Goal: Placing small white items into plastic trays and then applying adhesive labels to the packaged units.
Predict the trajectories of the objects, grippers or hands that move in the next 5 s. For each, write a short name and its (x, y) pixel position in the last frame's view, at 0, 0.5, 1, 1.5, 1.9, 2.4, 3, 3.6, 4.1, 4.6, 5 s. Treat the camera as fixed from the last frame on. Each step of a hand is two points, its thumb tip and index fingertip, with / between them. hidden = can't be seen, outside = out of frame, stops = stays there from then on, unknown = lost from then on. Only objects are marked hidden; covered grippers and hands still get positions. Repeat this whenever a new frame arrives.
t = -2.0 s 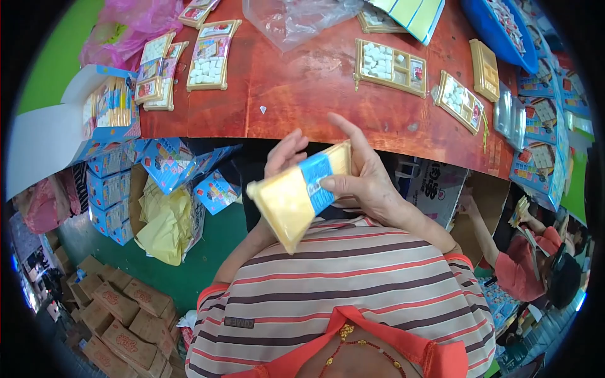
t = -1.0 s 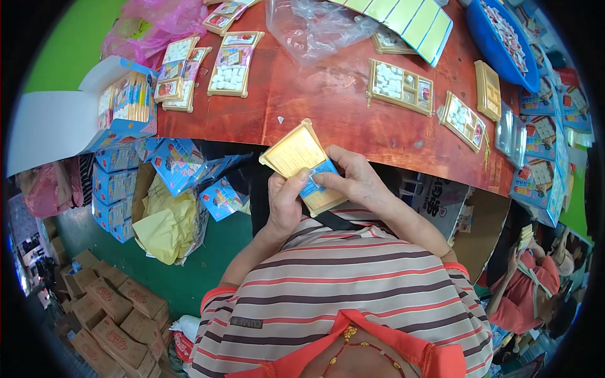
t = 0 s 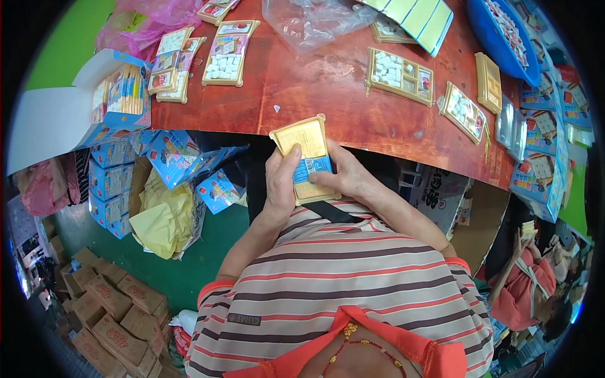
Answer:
candy tray with blue label: (306, 162) (307, 161) (319, 160) (300, 145) (296, 142) (303, 171) (221, 53) (232, 48) stops
beige tray of white candies: (401, 76) (401, 76) (401, 76) (401, 76) (401, 76) (401, 76) (403, 73) (369, 90) (360, 97) (349, 101) (340, 104)
left hand: (294, 148)/(305, 135) (294, 148)/(305, 135) (257, 144)/(272, 116) (260, 137)/(263, 132) (253, 136)/(257, 132) (294, 174)/(291, 162) (193, 45)/(184, 31) (345, 107)/(355, 77) (349, 122)/(346, 81) (342, 128)/(332, 83) (340, 124)/(327, 80)
right hand: (310, 175)/(304, 146) (313, 179)/(305, 146) (328, 178)/(298, 149) (338, 130)/(310, 146) (349, 129)/(317, 127) (316, 162)/(310, 154) (379, 101)/(393, 70) (356, 111)/(372, 76) (374, 110)/(387, 77) (371, 98)/(376, 71) (411, 56)/(423, 34)

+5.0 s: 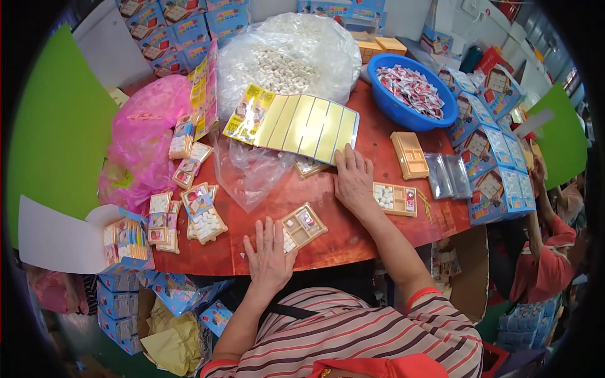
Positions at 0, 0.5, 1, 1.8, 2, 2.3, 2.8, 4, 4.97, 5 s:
yellow label backing sheet: (295, 124) (296, 128) (283, 152) (291, 163) (291, 172) (293, 167) (298, 175) (300, 194) (309, 215) (309, 216)
yellow printed label: (255, 116) (255, 116) (255, 116) (255, 116) (255, 116) (255, 116) (255, 116) (267, 172) (268, 171) (267, 166)
left hand: (295, 252)/(276, 223) (269, 171)/(280, 166) (252, 167)/(262, 163) (266, 203)/(278, 201) (268, 207)/(283, 206) (271, 209)/(284, 213) (274, 211)/(287, 210) (269, 210)/(275, 208) (265, 202)/(278, 207) (265, 201)/(278, 206)
right hand: (338, 174)/(339, 152) (351, 162)/(348, 157) (352, 196)/(347, 181) (271, 205)/(265, 198) (273, 210)/(267, 203) (276, 214)/(270, 208) (278, 215)/(273, 209) (271, 205)/(268, 200) (270, 188)/(268, 185) (271, 186)/(269, 182)

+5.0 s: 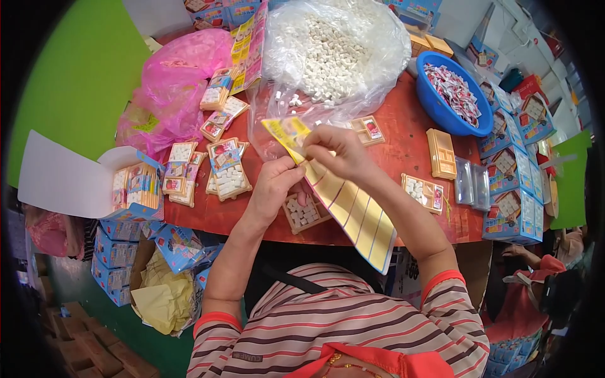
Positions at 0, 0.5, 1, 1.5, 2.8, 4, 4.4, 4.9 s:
beige tray of white candies: (309, 210) (309, 210) (309, 210) (309, 210) (319, 207) (322, 220) stops
yellow label backing sheet: (338, 191) (304, 102) (305, 134) stops
yellow printed label: (299, 134) (424, 72) (385, 192) (319, 240) (341, 239) (318, 214) stops
left hand: (300, 166)/(312, 174) (253, 114)/(264, 112) (296, 179)/(248, 145) (318, 214)/(328, 193) (315, 230)/(317, 210) (298, 220)/(306, 203) (309, 224)/(317, 209) (314, 223)/(317, 210)
right hand: (308, 152)/(307, 148) (476, 87)/(465, 74) (405, 190)/(400, 188) (347, 216)/(341, 200) (372, 242)/(373, 238) (333, 211)/(338, 211) stops

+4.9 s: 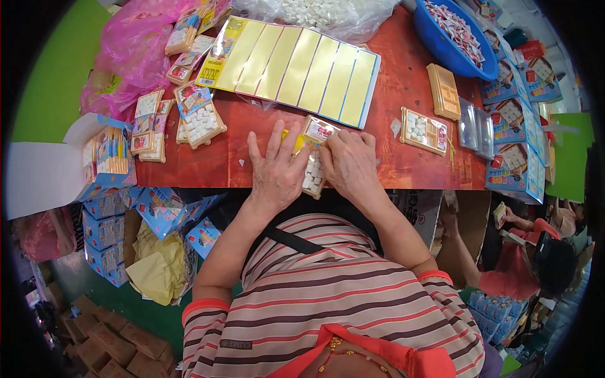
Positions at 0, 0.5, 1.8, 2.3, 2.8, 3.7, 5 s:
beige tray of white candies: (315, 156) (317, 157) (314, 163) (318, 171) (315, 192) (314, 226) (306, 240)
yellow printed label: (308, 147) (315, 153) (320, 163) (328, 178) (330, 195) (329, 232) (320, 237)
left hand: (303, 163)/(305, 147) (300, 163)/(307, 147) (297, 171)/(306, 154) (300, 170)/(299, 155) (309, 187)/(316, 174) (295, 212)/(308, 224) (299, 229)/(302, 235)
right hand: (324, 147)/(331, 149) (329, 150)/(332, 149) (333, 147)/(326, 132) (336, 153)/(328, 135) (327, 172)/(313, 153) (327, 218)/(329, 213) (312, 225)/(310, 177)

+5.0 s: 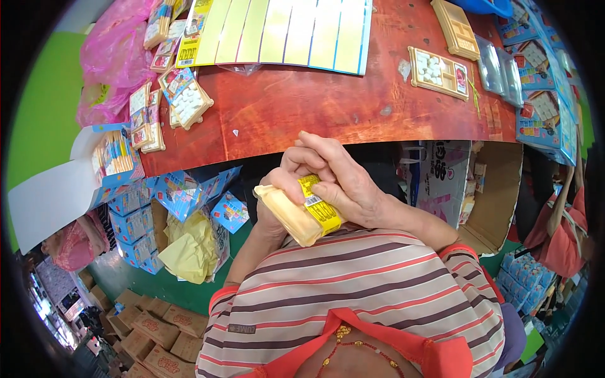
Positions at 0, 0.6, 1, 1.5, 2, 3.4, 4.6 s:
beige tray of white candies: (304, 209) (310, 208) (299, 155) (300, 168) (304, 166) (306, 178) (289, 150)
yellow printed label: (320, 205) (316, 206) (304, 157) (303, 166) (306, 165) (310, 168) (296, 163)
left hand: (293, 198)/(299, 204) (309, 191)/(311, 180) (296, 197)/(288, 141) (283, 174)/(295, 150) (284, 165)/(293, 145) (239, 159)/(266, 155) (273, 164)/(272, 144)
right hand: (312, 191)/(301, 137) (321, 193)/(302, 153) (321, 151)/(315, 129) (309, 167)/(303, 161) (306, 163)/(303, 158) (313, 171)/(307, 157) (295, 155)/(288, 144)

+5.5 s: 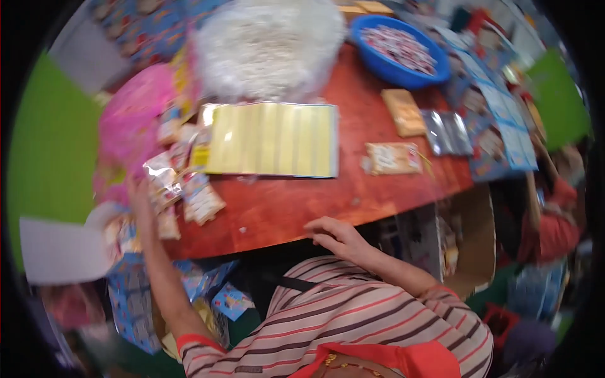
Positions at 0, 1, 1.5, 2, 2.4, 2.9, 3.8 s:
beige tray of white candies: (394, 158) (365, 195) (316, 221) stops
yellow label backing sheet: (267, 139) (267, 139) (267, 139) (271, 128) (296, 128) (322, 157) (345, 183)
left hand: (144, 178)/(138, 171) (267, 177)/(257, 166) (245, 166)/(246, 158) (231, 153)/(237, 148) (262, 170)/(276, 167) (278, 182)/(291, 183) (286, 191)/(299, 191)
right hand: (315, 238)/(308, 227) (354, 208)/(355, 182) (310, 196)/(302, 169) (313, 162)/(298, 155) (271, 174)/(261, 168) (281, 184)/(277, 179) (290, 187)/(286, 181)

